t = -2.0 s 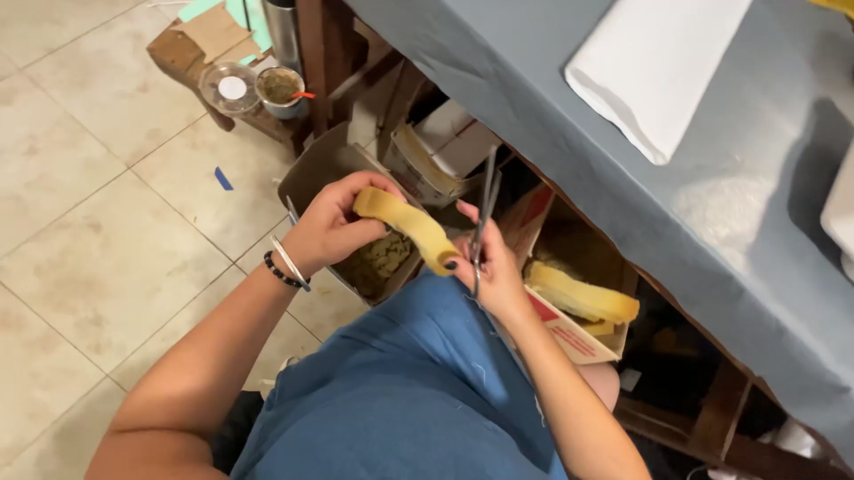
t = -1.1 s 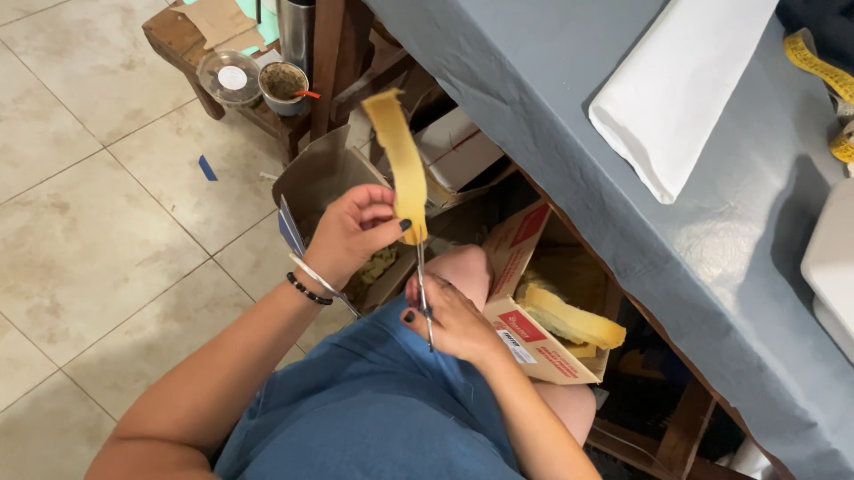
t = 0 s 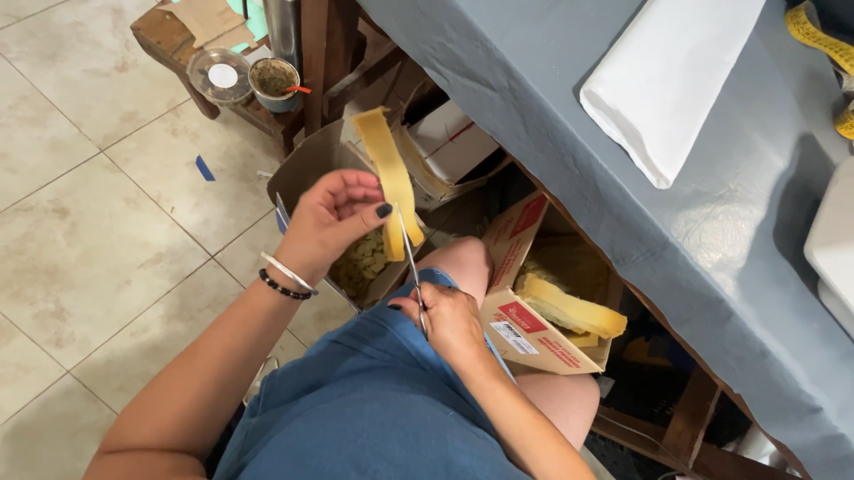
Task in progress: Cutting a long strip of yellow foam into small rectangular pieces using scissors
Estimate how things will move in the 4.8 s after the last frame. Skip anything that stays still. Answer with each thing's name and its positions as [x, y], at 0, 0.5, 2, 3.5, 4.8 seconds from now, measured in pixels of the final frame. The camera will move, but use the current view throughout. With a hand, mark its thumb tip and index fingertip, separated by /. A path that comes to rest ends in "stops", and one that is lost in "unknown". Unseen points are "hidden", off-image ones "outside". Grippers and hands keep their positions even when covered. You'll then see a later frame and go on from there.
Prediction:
metal scissors: [414, 273] [408, 282] [410, 292] [411, 284] [402, 258]
yellow foam strip: [392, 181] [390, 194] [396, 241] [413, 260] [352, 245]
left hand: [388, 211]/[374, 179] [389, 216]/[375, 189] [388, 225]/[378, 199] [389, 233]/[376, 217] [396, 249]/[362, 188]
right hand: [397, 300]/[417, 306] [393, 312]/[409, 310] [388, 310]/[403, 306] [384, 293]/[391, 297] [390, 278]/[424, 282]

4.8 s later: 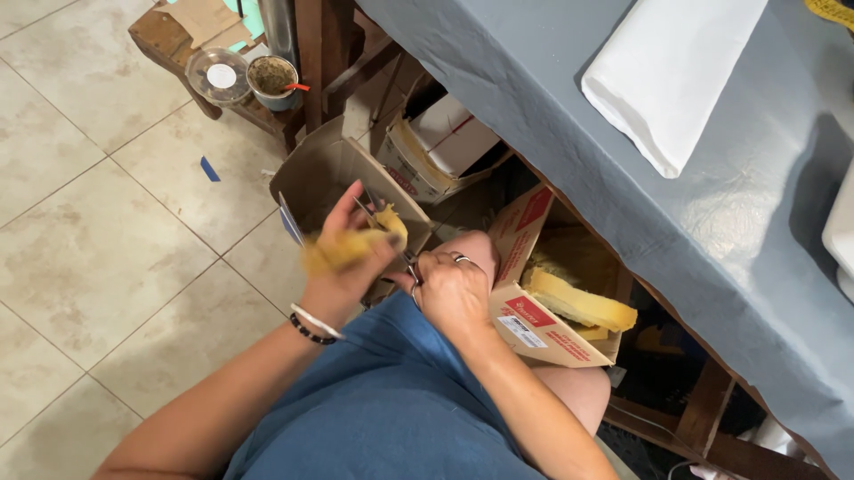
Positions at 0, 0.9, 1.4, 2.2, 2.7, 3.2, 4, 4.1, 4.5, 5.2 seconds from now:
metal scissors: [404, 256] [436, 217] [417, 242] [395, 257] [386, 258] [387, 265] [382, 274] [384, 269] [380, 280] [375, 286]
yellow foam strip: [352, 245] [335, 225] [348, 230] [344, 231] [312, 224] [342, 239] [341, 242] [342, 244] [328, 234] [346, 247]
left hand: [397, 248]/[361, 187] [345, 193]/[372, 201] [336, 245]/[331, 181] [321, 251]/[327, 228] [296, 243]/[297, 221] [328, 259]/[331, 238] [335, 259]/[334, 235] [337, 261]/[339, 237] [332, 249]/[326, 228] [353, 261]/[350, 238]
right hand: [393, 276]/[427, 279] [397, 266]/[405, 249] [404, 267]/[410, 248] [380, 291]/[382, 289] [379, 285]/[391, 305] [376, 292]/[385, 309] [370, 298]/[381, 319] [375, 288]/[387, 317] [371, 303]/[382, 331] [363, 307]/[376, 332]

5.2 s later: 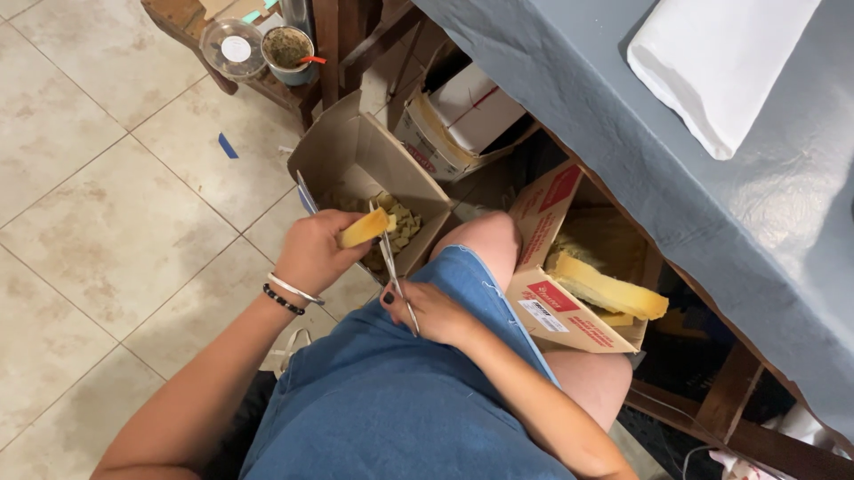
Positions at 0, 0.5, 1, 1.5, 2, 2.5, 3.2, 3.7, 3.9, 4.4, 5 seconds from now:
metal scissors: [392, 269] [392, 259] [393, 262] [391, 270] [388, 275] [396, 266] [407, 260] [398, 268] [398, 268] [395, 272] [392, 272]
yellow foam strip: [363, 229] [316, 229] [333, 230] [330, 233] [324, 234] [331, 233] [388, 227] [345, 221] [365, 228] [363, 226] [372, 234]
left hand: [370, 244]/[367, 220] [349, 234]/[338, 221] [365, 236]/[360, 224] [368, 229]/[362, 219] [359, 223]/[353, 216] [363, 224]/[354, 219] [387, 233]/[387, 237] [341, 234]/[346, 212] [359, 241]/[366, 221] [357, 239]/[364, 218] [369, 248]/[363, 223]
right hand: [380, 291]/[394, 316] [380, 286]/[400, 311] [384, 286]/[398, 313] [377, 292]/[388, 322] [377, 293]/[385, 324] [386, 284]/[388, 320] [387, 284]/[397, 297] [386, 294]/[400, 320] [383, 287]/[395, 314] [382, 294]/[395, 320] [380, 292]/[394, 323]

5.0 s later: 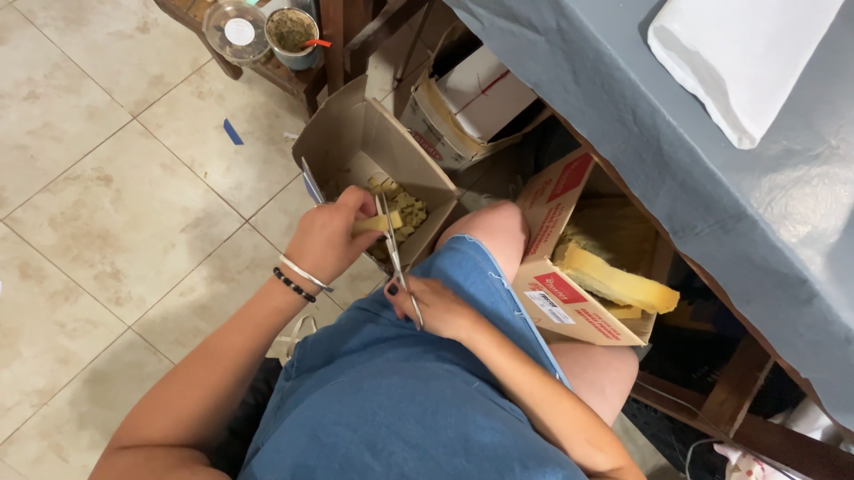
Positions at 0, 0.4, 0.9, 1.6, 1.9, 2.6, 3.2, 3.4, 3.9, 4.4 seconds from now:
metal scissors: [396, 261] [398, 255] [398, 253] [399, 260] [395, 257] [392, 257] [393, 256] [395, 259] [390, 265] [456, 270]
yellow foam strip: [376, 223] [347, 221] [362, 227] [346, 215] [367, 224] [367, 217] [373, 222] [365, 215] [374, 229] hidden
left hand: [373, 237]/[367, 212] [340, 236]/[328, 214] [363, 242]/[361, 213] [344, 220]/[343, 199] [365, 232]/[364, 214] [357, 221]/[357, 195] [378, 230]/[368, 215] [362, 217]/[359, 201] [370, 230]/[367, 222] [375, 199]/[370, 175]
right hand: [384, 281]/[399, 313] [390, 278]/[409, 309] [390, 278]/[408, 311] [390, 277]/[403, 311] [386, 277]/[400, 313] [384, 280]/[400, 311] [386, 278]/[401, 312] [387, 280]/[402, 309] [383, 284]/[403, 316] [450, 302]/[450, 320]

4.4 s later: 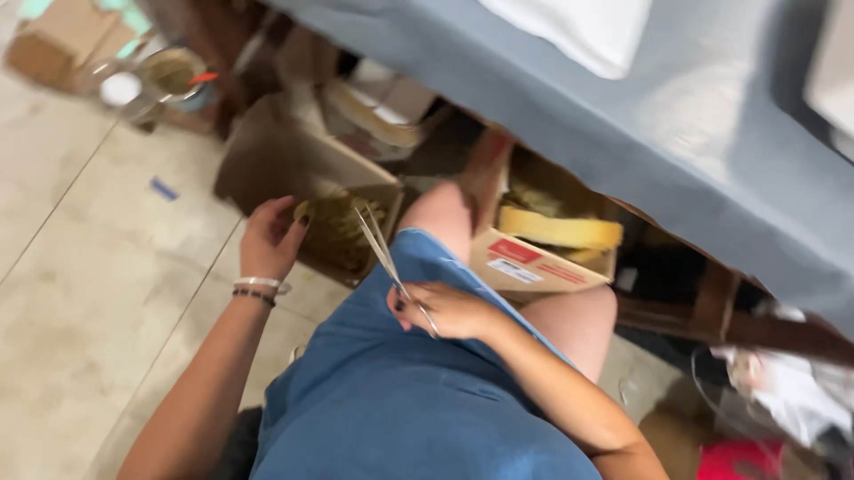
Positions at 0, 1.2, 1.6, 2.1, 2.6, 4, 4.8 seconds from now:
metal scissors: [391, 269] [647, 366] [606, 357] [551, 344] [510, 307] [505, 297] [500, 317]
yellow foam sheet: [560, 231] [596, 252] [551, 242] [529, 231] [543, 235] [537, 236] [545, 246]
left hand: [303, 220]/[290, 197] [540, 242]/[564, 232] [494, 251]/[504, 252] [469, 259]/[490, 242] [496, 274]/[494, 242] [488, 257]/[482, 233] [501, 233]/[479, 215]
right hand: [392, 304]/[401, 319] [638, 383]/[599, 373] [591, 374]/[576, 387] [541, 377]/[544, 390] [497, 329]/[494, 348] [493, 312]/[493, 337] [481, 309]/[494, 343]

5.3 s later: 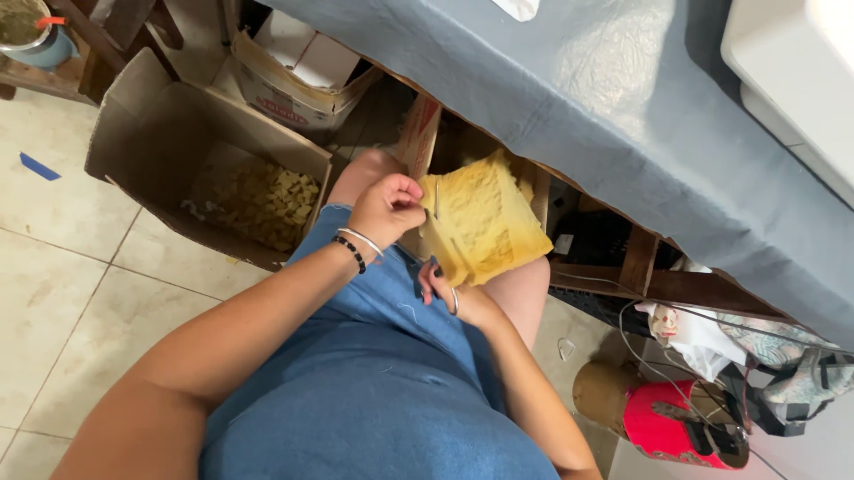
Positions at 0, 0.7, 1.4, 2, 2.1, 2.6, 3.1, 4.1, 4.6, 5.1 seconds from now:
metal scissors: [430, 261] [439, 284] [440, 218] [429, 253] [407, 245] [240, 217] [220, 231] [226, 235] [237, 231] [240, 222]
thin yellow foam strip: hidden hidden hidden [360, 183] [315, 169] [143, 211] [114, 224] [136, 214] [168, 216] [146, 216]
left hand: [424, 213]/[419, 194] [429, 205]/[423, 182] [432, 199]/[423, 182] [308, 175]/[297, 155] [254, 177]/[240, 166] [85, 235]/[68, 237] [54, 242]/[46, 243] [81, 213]/[77, 199] [137, 236]/[130, 232] [111, 238]/[102, 237]
right hand: [421, 261]/[424, 293] [412, 268]/[425, 307] [426, 233]/[431, 278] [422, 282]/[408, 294] [401, 274]/[394, 288] [237, 247]/[260, 271] [222, 259]/[252, 278] [223, 259]/[260, 281] [225, 246]/[249, 283] [236, 248]/[256, 273]

